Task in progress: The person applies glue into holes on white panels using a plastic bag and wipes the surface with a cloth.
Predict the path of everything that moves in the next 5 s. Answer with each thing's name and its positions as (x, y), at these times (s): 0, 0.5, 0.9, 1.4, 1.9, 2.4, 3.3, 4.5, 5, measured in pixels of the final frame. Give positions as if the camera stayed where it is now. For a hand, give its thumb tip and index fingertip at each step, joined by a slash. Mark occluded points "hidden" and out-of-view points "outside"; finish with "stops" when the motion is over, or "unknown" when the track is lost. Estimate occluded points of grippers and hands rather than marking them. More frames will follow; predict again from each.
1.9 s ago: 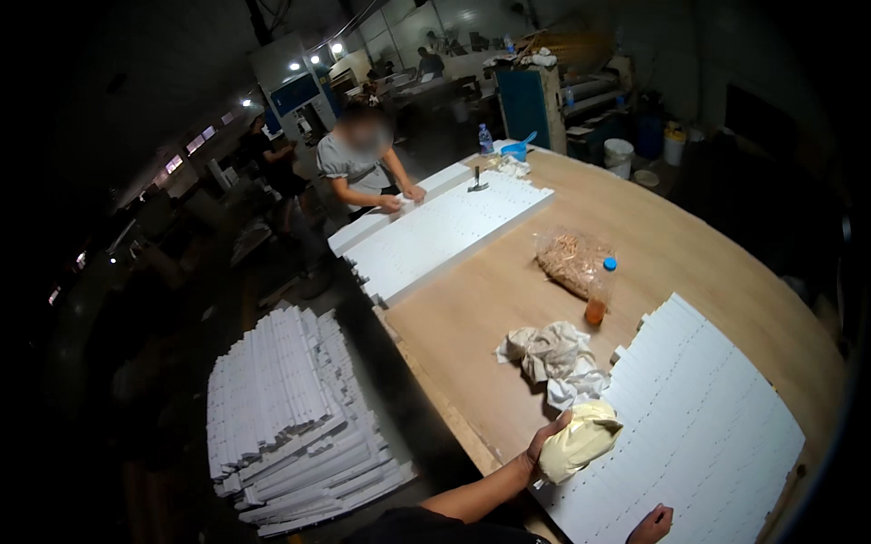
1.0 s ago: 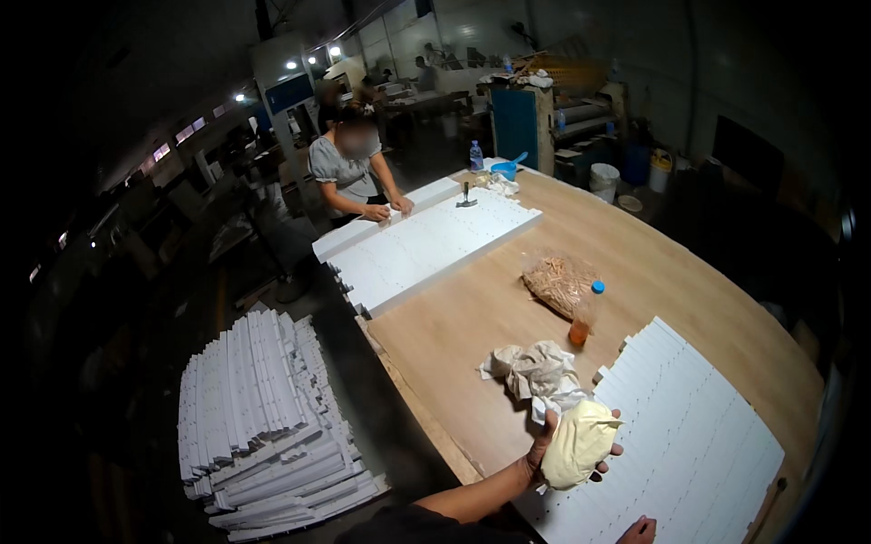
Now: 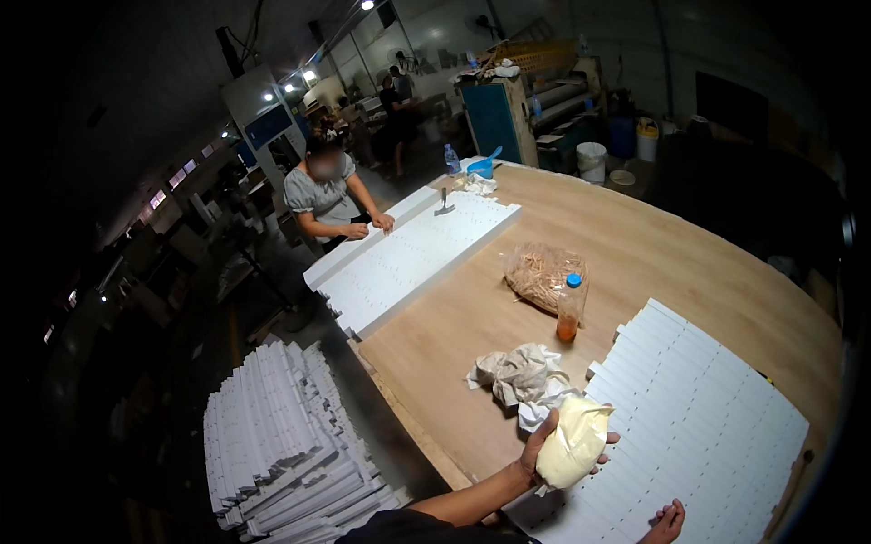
plastic bag of pale yellow glue: (573, 442) (582, 464) (629, 466) (621, 456) (566, 457) (578, 449) (565, 432) (595, 404) (606, 402)
left hand: (547, 410)/(603, 412) (543, 435)/(610, 438) (622, 471)/(637, 435) (590, 432)/(629, 429) (560, 432)/(593, 435) (574, 425)/(607, 427) (538, 403)/(583, 406) (592, 398)/(593, 384) (604, 404)/(609, 382)
right hand: (671, 510)/(670, 506) (599, 503)/(613, 478) (609, 506)/(639, 481) (622, 484)/(648, 462) (686, 479)/(707, 463) (723, 432)/(733, 418) (717, 450)/(723, 438) (708, 420)/(717, 410) (708, 419)/(716, 411)

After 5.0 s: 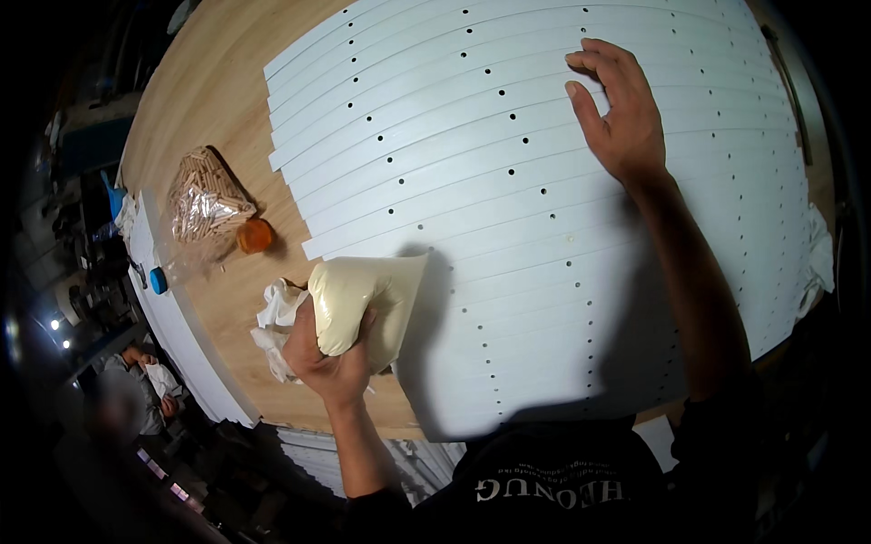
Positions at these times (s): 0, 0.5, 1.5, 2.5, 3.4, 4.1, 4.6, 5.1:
plastic bag of pale yellow glue: (365, 305) (368, 299) (358, 277) (335, 263) (340, 228) (391, 221) (457, 221) (468, 216)
left hand: (367, 309)/(330, 286) (370, 303)/(334, 280) (361, 277)/(327, 255) (337, 258)/(302, 241) (343, 225)/(309, 206) (352, 206)/(339, 198) (459, 226)/(420, 189) (466, 219)/(444, 181)

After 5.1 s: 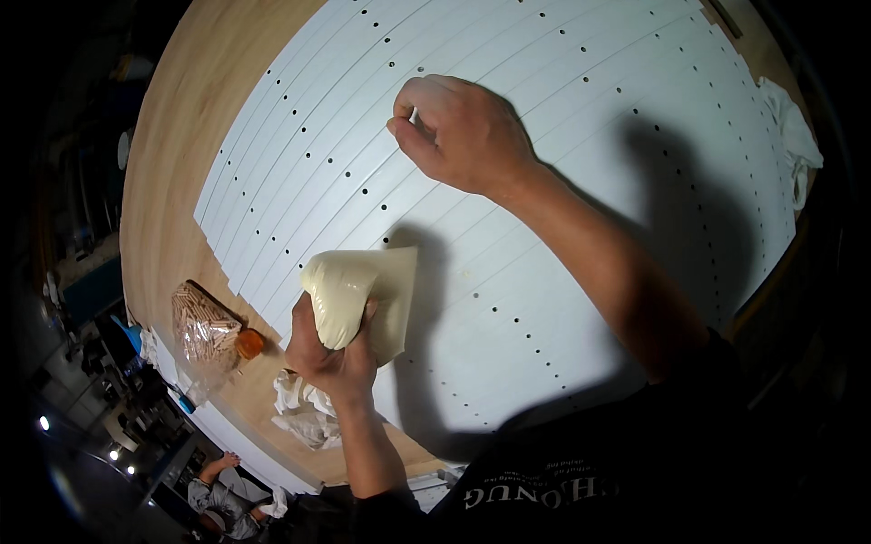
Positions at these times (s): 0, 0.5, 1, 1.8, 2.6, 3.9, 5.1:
plastic bag of pale yellow glue: (359, 296) (368, 321) (381, 307) (328, 298) (323, 266) (299, 234) (275, 211)
left hand: (359, 300)/(327, 280) (371, 327)/(329, 310) (382, 314)/(350, 295) (337, 299)/(296, 287) (332, 263)/(285, 249) (295, 225)/(267, 214) (271, 198)/(248, 189)

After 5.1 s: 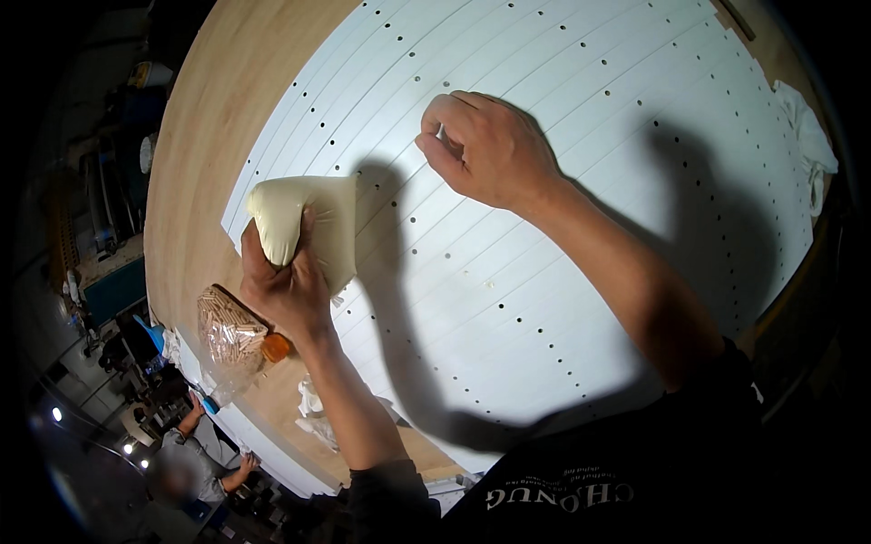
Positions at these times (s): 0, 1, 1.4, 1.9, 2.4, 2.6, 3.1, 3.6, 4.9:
plastic bag of pale yellow glue: (305, 224) (283, 219) (274, 198) (275, 185) (268, 169) (268, 164) (267, 154) (260, 146) (247, 126)
left hand: (300, 211)/(278, 202) (275, 208)/(258, 202) (272, 183)/(248, 180) (275, 166)/(249, 165) (265, 152)/(243, 148) (264, 148)/(246, 144) (266, 135)/(243, 133) (255, 128)/(232, 126) (247, 100)/(230, 104)

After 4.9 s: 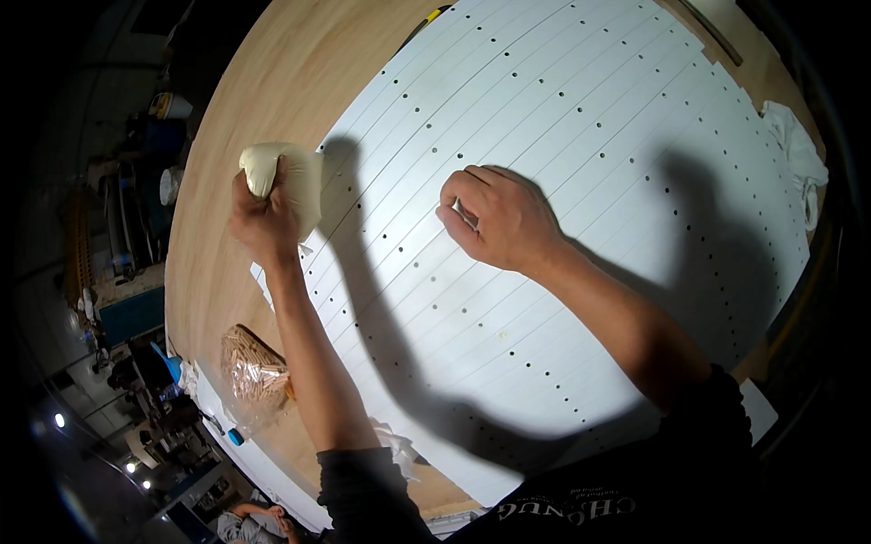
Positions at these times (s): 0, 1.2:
plastic bag of pale yellow glue: (283, 184) (234, 244)
left hand: (283, 160)/(266, 160) (197, 252)/(206, 240)

